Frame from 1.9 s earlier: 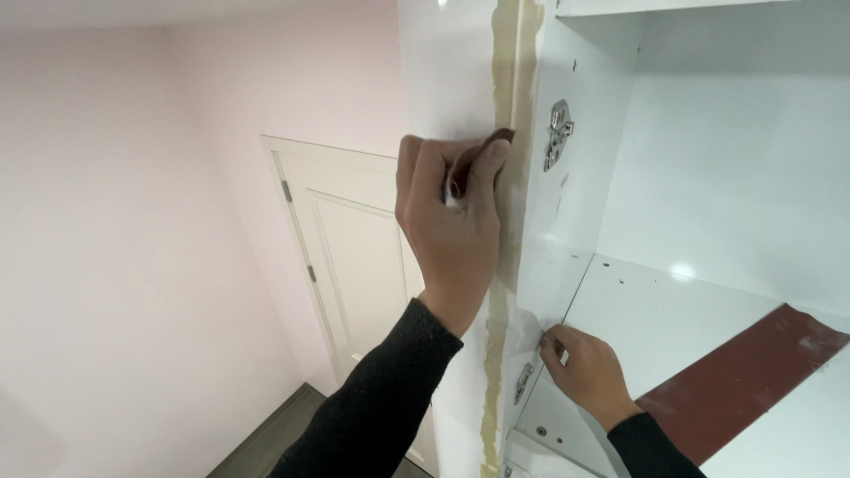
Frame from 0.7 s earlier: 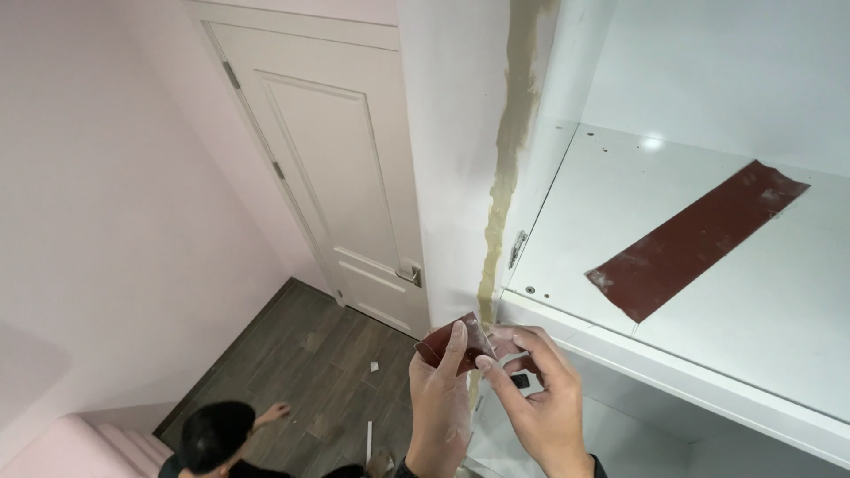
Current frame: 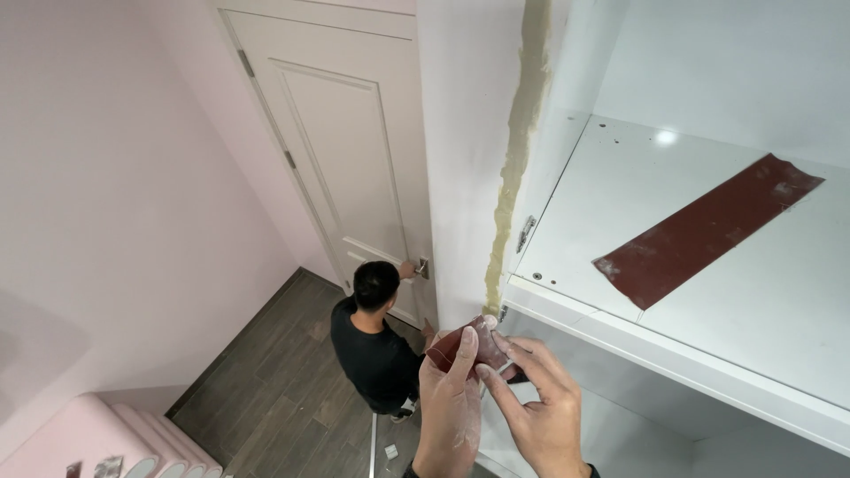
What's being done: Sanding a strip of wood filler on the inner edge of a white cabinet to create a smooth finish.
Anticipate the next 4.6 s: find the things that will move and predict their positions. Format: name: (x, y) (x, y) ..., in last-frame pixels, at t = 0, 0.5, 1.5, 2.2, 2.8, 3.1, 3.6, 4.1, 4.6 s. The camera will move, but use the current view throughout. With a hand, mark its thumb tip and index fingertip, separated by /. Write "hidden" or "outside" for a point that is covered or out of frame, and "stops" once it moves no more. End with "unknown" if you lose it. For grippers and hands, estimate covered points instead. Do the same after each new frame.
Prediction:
small folded piece of reddish-brown sandpaper: (470, 348) (493, 341) (480, 344) (488, 335) (474, 315) (481, 263) outside (544, 9) outside
left hand: (469, 330)/(488, 321) (502, 338)/(495, 332) (479, 325)/(475, 316) (462, 315)/(477, 301) (434, 301)/(468, 292) (492, 253)/(493, 241) outside outside/(571, 4) outside
right hand: (483, 369)/(490, 340) (507, 357)/(515, 336) (506, 345)/(500, 319) (510, 340)/(510, 310) (509, 318)/(514, 299) (512, 269)/(520, 252) (631, 128)/(620, 133) (592, 150)/(583, 165) (574, 160)/(567, 168)

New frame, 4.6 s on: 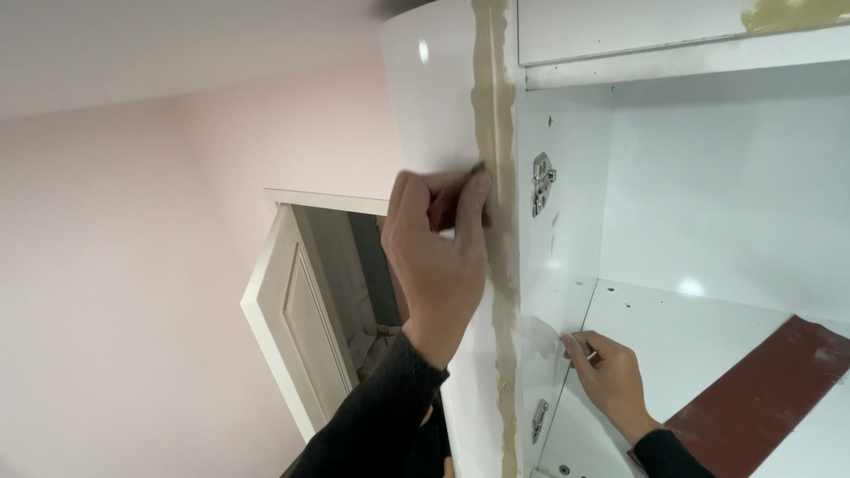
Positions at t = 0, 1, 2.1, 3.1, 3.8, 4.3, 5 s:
small folded piece of reddish-brown sandpaper: (456, 202) (477, 241) (461, 250) (510, 317) (473, 276) (486, 344) (492, 345)
left hand: (479, 175)/(473, 189) (505, 213)/(494, 219) (484, 222)/(476, 245) (534, 302)/(524, 310) (499, 253)/(485, 268) (503, 332)/(496, 341) (512, 333)/(506, 336)

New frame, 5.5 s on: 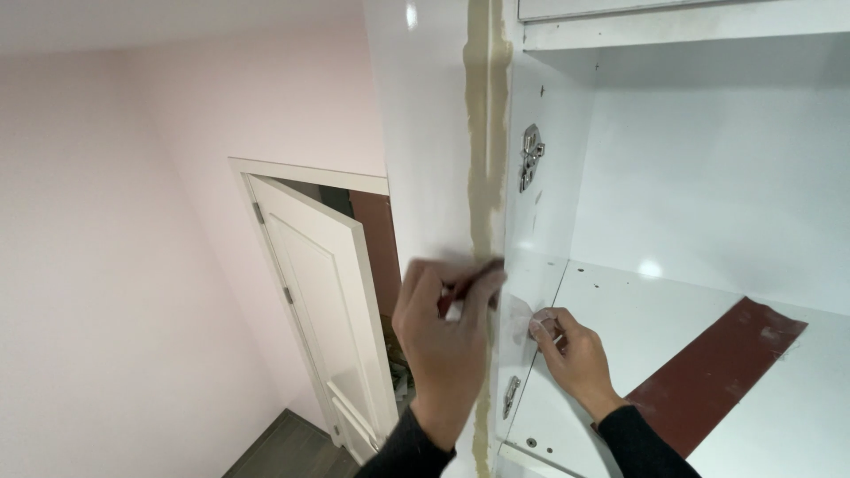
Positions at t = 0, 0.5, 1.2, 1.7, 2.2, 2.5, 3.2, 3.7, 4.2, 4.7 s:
small folded piece of reddish-brown sandpaper: (470, 285) (460, 244) (471, 271) (470, 292) (462, 342) (473, 321) (464, 270) (454, 333) (455, 324) (451, 272)
left hand: (502, 270)/(490, 276) (483, 226)/(475, 234) (495, 249)/(486, 259) (493, 272)/(482, 285) (482, 324)/(475, 337) (497, 300)/(487, 307) (490, 248)/(481, 258) (473, 318)/(468, 327) (477, 297)/(467, 303) (467, 251)/(462, 265)

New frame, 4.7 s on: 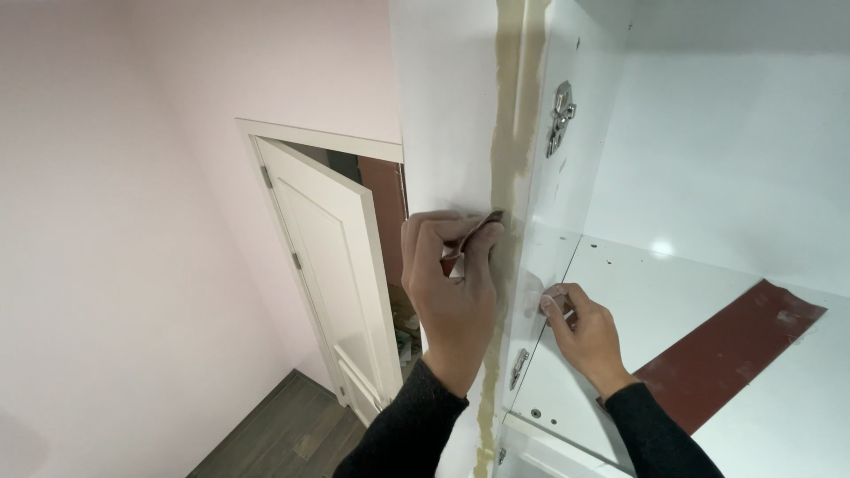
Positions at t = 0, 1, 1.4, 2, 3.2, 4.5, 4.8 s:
small folded piece of reddish-brown sandpaper: (469, 242) (473, 310) (477, 310) (475, 274) (477, 318) (470, 256) (465, 283)
left hand: (487, 221)/(482, 235) (496, 295)/(490, 298) (504, 293)/(498, 298) (500, 257)/(492, 268) (497, 304)/(488, 321) (492, 238)/(472, 261) (491, 271)/(474, 290)

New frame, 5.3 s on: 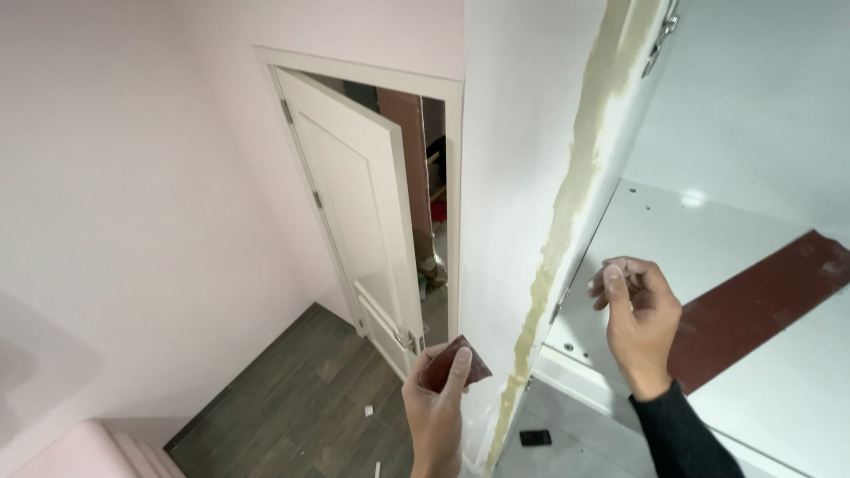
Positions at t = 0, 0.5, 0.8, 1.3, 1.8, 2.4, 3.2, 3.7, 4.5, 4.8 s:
small folded piece of reddish-brown sandpaper: (454, 365) (506, 431) (514, 457) (516, 477) outside (536, 438) (629, 137) (592, 177) (614, 147) (568, 178)
left hand: (465, 352)/(463, 352) (510, 435)/(499, 437) (491, 454)/(501, 465) (509, 454)/(506, 451) (502, 450)/(505, 455) (518, 413)/(506, 457) (564, 420)/(538, 378) (566, 421)/(538, 366) (570, 288)/(494, 246) (569, 289)/(501, 244)
right hand: (614, 269)/(606, 273) (523, 434)/(520, 417) (532, 460)/(538, 434) (529, 449)/(523, 453) (526, 445)/(523, 468) (542, 412)/(539, 430) (618, 136)/(666, 184) (582, 199)/(595, 185) (601, 152)/(633, 178) (564, 205)/(568, 193)

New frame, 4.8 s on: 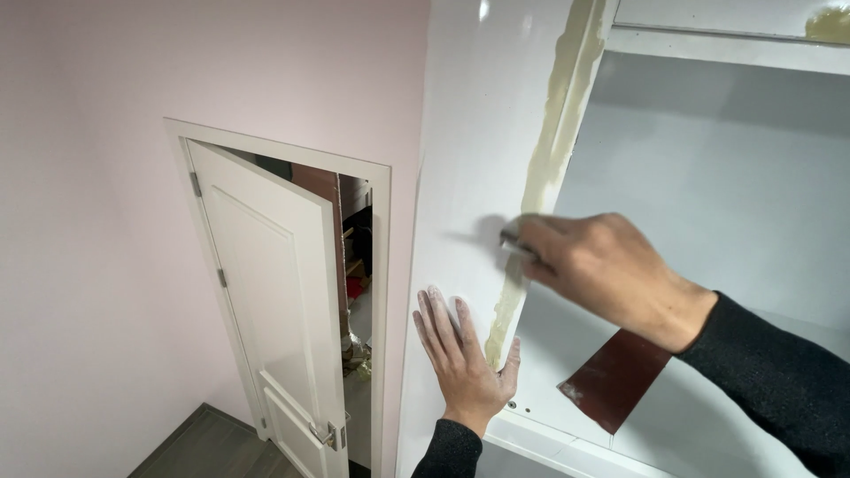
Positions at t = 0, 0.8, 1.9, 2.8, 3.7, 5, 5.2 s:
small folded piece of reddish-brown sandpaper: (517, 240) (531, 238) (562, 167) (510, 269) (530, 236) (532, 237) (509, 275)
right hand: (516, 261)/(517, 252) (527, 265)/(521, 237) (543, 171)/(567, 187) (524, 273)/(536, 272) (528, 251)/(524, 224) (533, 264)/(533, 255) (534, 280)/(506, 273)

